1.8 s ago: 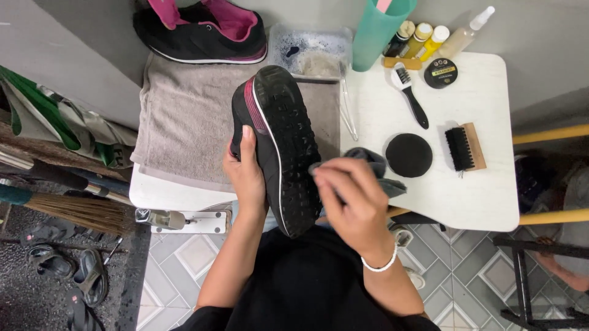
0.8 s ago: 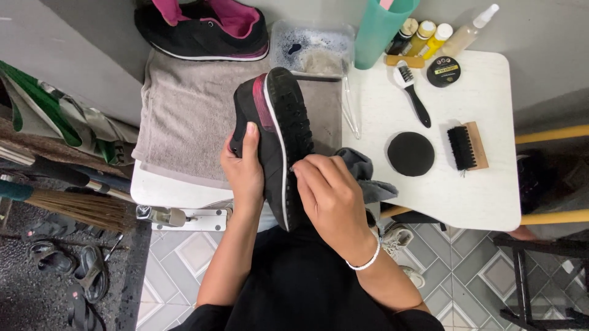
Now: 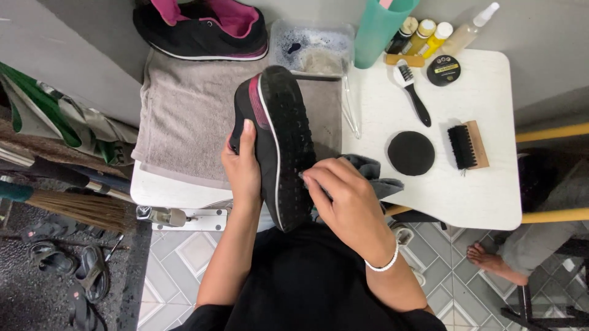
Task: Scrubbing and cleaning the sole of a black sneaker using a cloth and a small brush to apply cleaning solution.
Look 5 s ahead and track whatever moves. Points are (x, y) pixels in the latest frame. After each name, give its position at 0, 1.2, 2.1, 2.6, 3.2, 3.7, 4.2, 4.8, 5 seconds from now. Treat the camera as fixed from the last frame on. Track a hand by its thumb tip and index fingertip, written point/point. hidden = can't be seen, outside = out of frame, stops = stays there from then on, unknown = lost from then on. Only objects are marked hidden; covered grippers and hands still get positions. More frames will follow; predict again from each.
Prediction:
black sneaker with pink trim: (278, 147) (279, 147) (278, 144) (281, 148) (285, 153) (287, 156) (293, 166) (300, 164) (284, 155)
dark gray cloth: (370, 175) (395, 172) (373, 168) (375, 164) (381, 159) (371, 158) (393, 147) (390, 168) (382, 182)
left hand: (248, 121)/(252, 137) (245, 113)/(255, 126) (245, 111)/(255, 125) (248, 111)/(259, 126) (253, 113)/(264, 129) (261, 128)/(265, 141) (273, 130)/(275, 147) (280, 134)/(280, 145) (260, 119)/(267, 119)
right hand: (307, 175)/(302, 179) (342, 145)/(337, 147) (316, 166)/(311, 169) (316, 175)/(311, 175) (336, 161)/(331, 162) (306, 155)/(299, 154) (328, 144)/(322, 141) (316, 174)/(311, 171) (314, 196)/(305, 200)

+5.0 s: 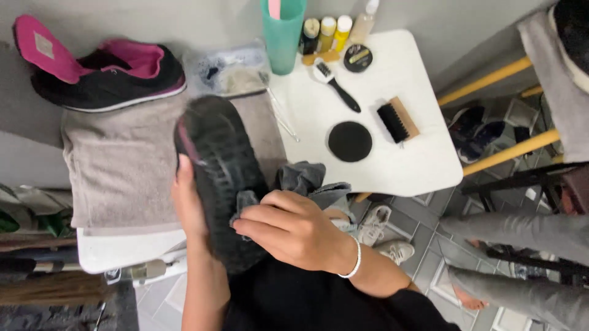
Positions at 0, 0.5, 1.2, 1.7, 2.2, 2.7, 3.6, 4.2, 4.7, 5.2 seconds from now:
black sneaker with pink trim: (224, 179) (217, 196) (255, 186) (250, 180) (242, 178) (230, 177) (231, 157) (228, 143) (235, 143) (237, 146)
dark gray cloth: (304, 184) (290, 187) (315, 221) (298, 213) (291, 215) (292, 191) (298, 191) (290, 201) (294, 176) (282, 203)
left hand: (183, 154)/(199, 150) (184, 171)/(203, 160) (224, 150)/(242, 153) (215, 143)/(226, 154) (203, 147)/(214, 160) (182, 143)/(215, 140) (178, 127)/(204, 116) (178, 110)/(198, 125) (195, 119)/(208, 135) (196, 117)/(210, 131)
right hand: (241, 218)/(235, 224) (235, 205)/(233, 204) (292, 171)/(285, 173) (286, 172)/(280, 177) (277, 178)/(272, 181) (306, 149)/(293, 150) (311, 169)/(307, 150) (260, 180)/(259, 180) (243, 187)/(242, 191) (265, 176)/(262, 178)

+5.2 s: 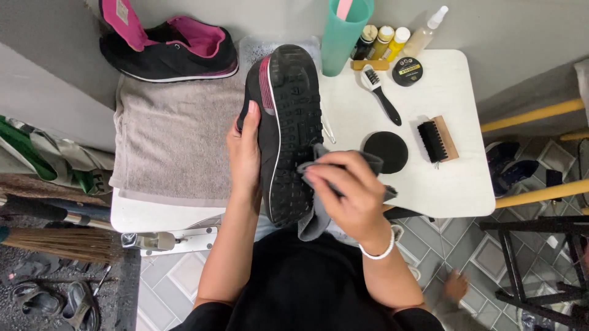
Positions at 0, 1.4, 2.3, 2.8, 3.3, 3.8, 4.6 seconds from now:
black sneaker with pink trim: (285, 135) (296, 149) (289, 150) (276, 147) (281, 155) (289, 165) (195, 181)
dark gray cloth: (322, 198) (332, 190) (323, 191) (323, 192) (337, 183) (331, 169) (325, 169)
left hand: (255, 101)/(262, 117) (266, 115)/(273, 131) (259, 115)/(270, 129) (243, 110)/(259, 126) (242, 122)/(255, 134) (256, 132)/(263, 146) (188, 179)/(197, 165)
right hand: (310, 169)/(308, 170) (333, 153)/(331, 154) (325, 169)/(324, 170) (331, 175)/(326, 175) (346, 151)/(341, 153) (328, 158)/(322, 151) (357, 118)/(356, 116)

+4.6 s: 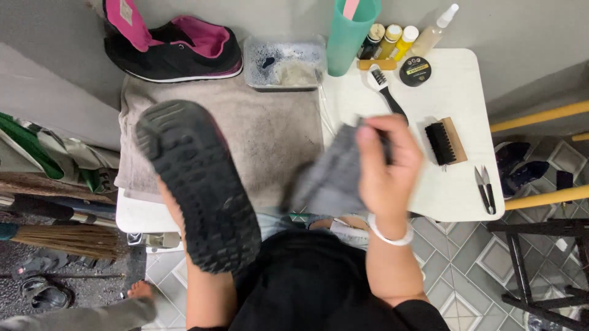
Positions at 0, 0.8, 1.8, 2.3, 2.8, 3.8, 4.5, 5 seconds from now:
black sneaker with pink trim: (200, 184) (297, 157) (362, 168) (353, 163) (328, 162) (269, 124) (260, 126) (281, 132)
dark gray cloth: (331, 177) (232, 160) (231, 152) (193, 155) stops
clear toothbrush: (327, 112) (327, 112) hidden hidden hidden hidden (305, 60) (305, 53)
left hand: (193, 182)/(202, 168) (257, 152)/(266, 132) (257, 178)/(224, 143) (266, 216)/(244, 203) (256, 244)/(246, 220) (219, 55)/(251, 66) (219, 47)/(255, 67) (239, 59)/(264, 79)
right hand: (365, 125)/(364, 124) (303, 206)/(331, 143) (349, 217)/(402, 164) (342, 212)/(395, 158) (325, 208)/(368, 152) (327, 108)/(336, 89) (317, 65)/(309, 59) (317, 63)/(309, 55)

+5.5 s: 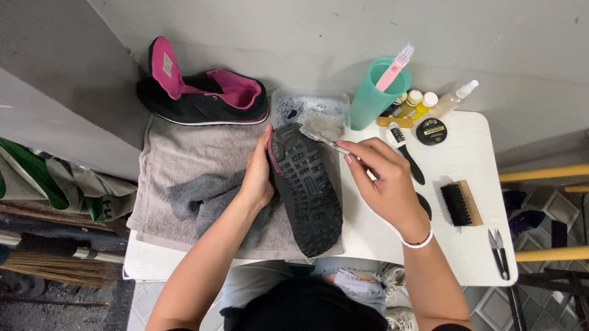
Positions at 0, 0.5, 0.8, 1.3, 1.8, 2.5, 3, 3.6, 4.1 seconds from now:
clear toothbrush: (331, 143) (315, 148) (308, 145) (314, 138) (319, 133) (314, 147) stops
right hand: (350, 153)/(338, 144) (339, 151)/(324, 144) (332, 146)/(318, 140) (337, 139)/(324, 133) (341, 135)/(329, 127) (333, 147)/(324, 148) (333, 146)/(326, 149) (332, 149)/(334, 156) (333, 150)/(336, 156)

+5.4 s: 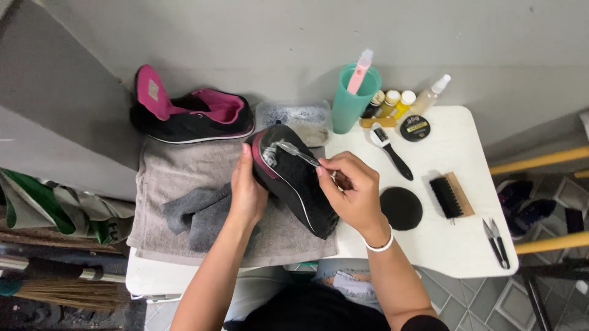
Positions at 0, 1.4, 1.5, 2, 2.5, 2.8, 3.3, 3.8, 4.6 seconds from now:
black sneaker with pink trim: (294, 181) (285, 191) stops
clear toothbrush: (307, 159) (295, 178) (300, 170) (301, 170) (296, 171) (294, 175) (292, 178) (294, 174) (291, 180)
left hand: (245, 143)/(264, 139) (242, 170)/(249, 151) (242, 171)/(248, 152) (241, 173)/(247, 154) (243, 169)/(248, 151) (242, 172)/(250, 154) (243, 171)/(251, 153) (241, 174)/(251, 160) (242, 169)/(253, 160)
right hand: (321, 163)/(320, 166) (310, 183)/(309, 191) (317, 176)/(315, 185) (318, 176)/(317, 186) (313, 176)/(310, 184) (309, 181)/(306, 189) (306, 184)/(306, 192) (307, 178)/(308, 189) (310, 182)/(305, 188)

